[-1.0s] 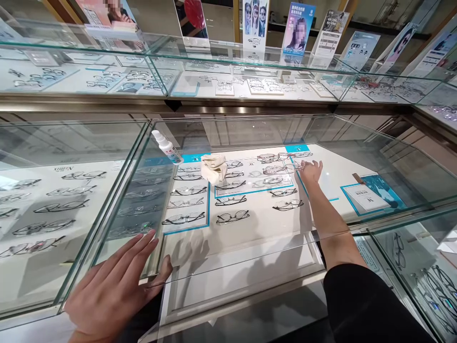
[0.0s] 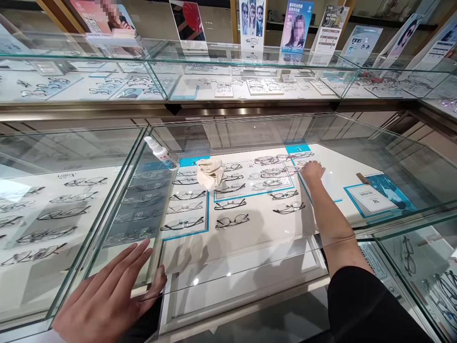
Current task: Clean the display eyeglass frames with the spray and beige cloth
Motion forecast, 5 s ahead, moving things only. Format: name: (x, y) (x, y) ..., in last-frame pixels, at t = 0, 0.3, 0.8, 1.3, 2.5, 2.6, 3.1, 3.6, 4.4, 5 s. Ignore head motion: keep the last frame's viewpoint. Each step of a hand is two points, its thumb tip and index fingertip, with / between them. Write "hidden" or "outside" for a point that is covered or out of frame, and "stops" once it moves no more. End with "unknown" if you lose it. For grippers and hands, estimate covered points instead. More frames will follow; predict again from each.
thin light metal eyeglasses: (269, 160) (269, 160) (269, 160) (269, 160) (273, 153) (272, 153) (261, 153) (232, 299) (282, 185) (301, 177)
left hand: (159, 262)/(156, 244) (158, 263)/(157, 244) (159, 262)/(155, 244) (161, 260)/(155, 250) (162, 270)/(157, 226) (164, 271)/(157, 225) (165, 270)/(158, 225) (165, 275)/(158, 227) (158, 276)/(155, 229) (158, 277)/(154, 231)
right hand: (305, 168)/(308, 166) (300, 165)/(308, 164) (301, 162)/(309, 156) (230, 204)/(228, 197) (287, 164)/(279, 162) (283, 164)/(277, 163) (272, 183)/(261, 160) outside/(233, 334) (273, 193)/(284, 175) (295, 187)/(306, 175)

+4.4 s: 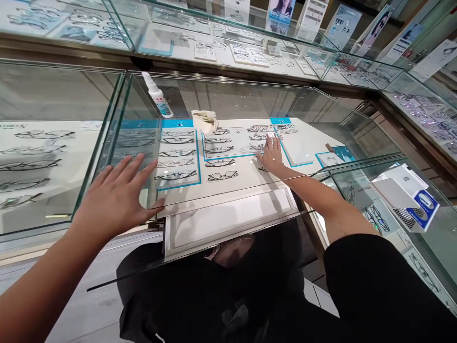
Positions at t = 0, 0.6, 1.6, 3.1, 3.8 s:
thin light metal eyeglasses: (265, 150) (281, 144) (293, 147) (291, 140) (291, 138)
right hand: (258, 152)/(267, 138) (276, 149)/(285, 141) (287, 148)/(294, 148) (287, 142)/(294, 139) (283, 137)/(283, 139)

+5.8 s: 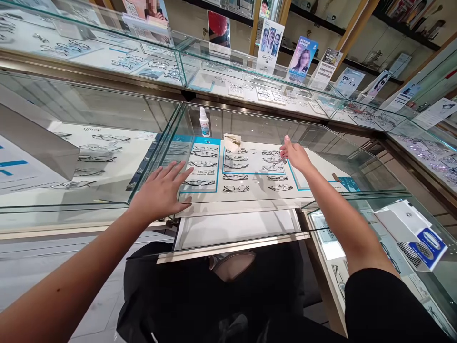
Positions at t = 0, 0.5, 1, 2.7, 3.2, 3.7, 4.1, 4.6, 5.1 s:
thin rose-brown eyeglasses: (277, 159) (251, 219) (249, 218) (305, 177) stops
right hand: (286, 136)/(279, 152) (262, 215)/(255, 204) (253, 222)/(251, 208) (306, 168)/(310, 168) (305, 169)/(309, 169) (304, 169)/(308, 169) (297, 173)/(311, 175) (300, 178)/(305, 177) (297, 172)/(306, 175)

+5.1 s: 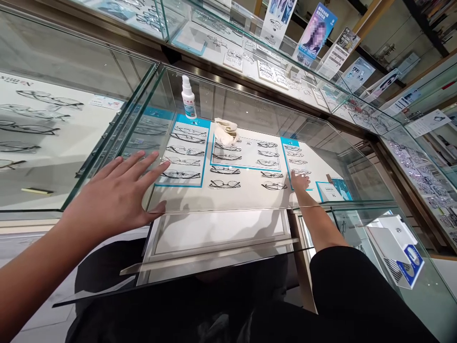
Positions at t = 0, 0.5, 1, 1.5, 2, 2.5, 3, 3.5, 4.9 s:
left hand: (166, 198)/(169, 165) (163, 201)/(167, 165) (163, 199)/(168, 165) (164, 199)/(168, 163) (164, 199)/(169, 163) (164, 198)/(167, 165) (165, 197)/(168, 165) (163, 197)/(167, 164) (223, 232)/(233, 226)
right hand: (293, 170)/(302, 175) (293, 169)/(302, 174) (291, 169)/(299, 171) (283, 171)/(290, 169) (281, 172)/(289, 167) (282, 172)/(289, 170) (282, 172)/(291, 169) (286, 171)/(294, 170) (319, 218)/(313, 209)

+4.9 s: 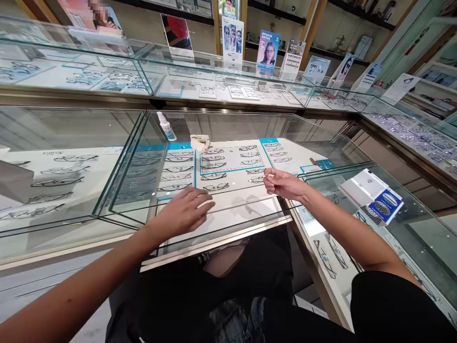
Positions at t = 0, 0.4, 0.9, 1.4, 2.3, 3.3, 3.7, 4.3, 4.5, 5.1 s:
black-framed eyeglasses: (256, 179) (256, 179) (256, 179) (261, 178) (264, 196) (266, 164) (263, 159) (275, 161) stops
left hand: (205, 213)/(214, 208) (257, 198)/(260, 199) (269, 195)/(263, 198) (262, 177)/(261, 179) (262, 192)/(260, 193) (264, 158)/(262, 160) (263, 155)/(261, 157) (277, 160)/(276, 160) (276, 159)/(275, 161) (280, 159)/(279, 162)
right hand: (267, 179)/(268, 177) (269, 186)/(267, 179) (264, 201)/(260, 198) (270, 177)/(268, 178) (281, 167)/(278, 167) (280, 182)/(280, 165) (278, 184)/(282, 158) (283, 163)/(288, 145) (283, 162)/(289, 146) (284, 161)/(292, 149)

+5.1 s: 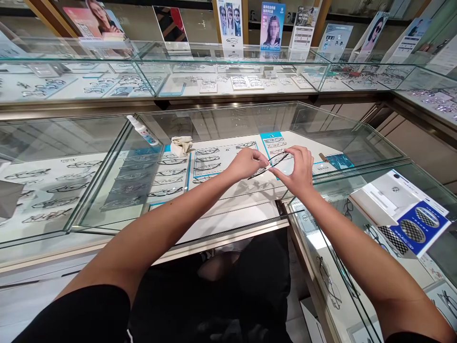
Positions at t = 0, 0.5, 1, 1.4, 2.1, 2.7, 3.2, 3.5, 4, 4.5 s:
black-framed eyeglasses: (269, 164) (270, 164) (267, 164) (266, 165) (266, 140) (270, 138) (272, 138) (279, 129) (275, 147) (275, 150)
left hand: (269, 164)/(268, 168) (268, 165)/(267, 168) (260, 164)/(259, 166) (260, 165)/(259, 168) (266, 146)/(267, 145) (269, 145)/(270, 146) (272, 146)/(274, 148) (275, 136)/(274, 138) (267, 147)/(267, 150) (268, 151)/(267, 151)
right hand: (273, 167)/(284, 151) (272, 167)/(283, 151) (275, 164)/(277, 159) (274, 166)/(278, 162) (267, 166)/(267, 169) (269, 165)/(270, 168) (271, 164)/(272, 171) (264, 169)/(276, 178) (272, 173)/(269, 172) (289, 161)/(288, 159)

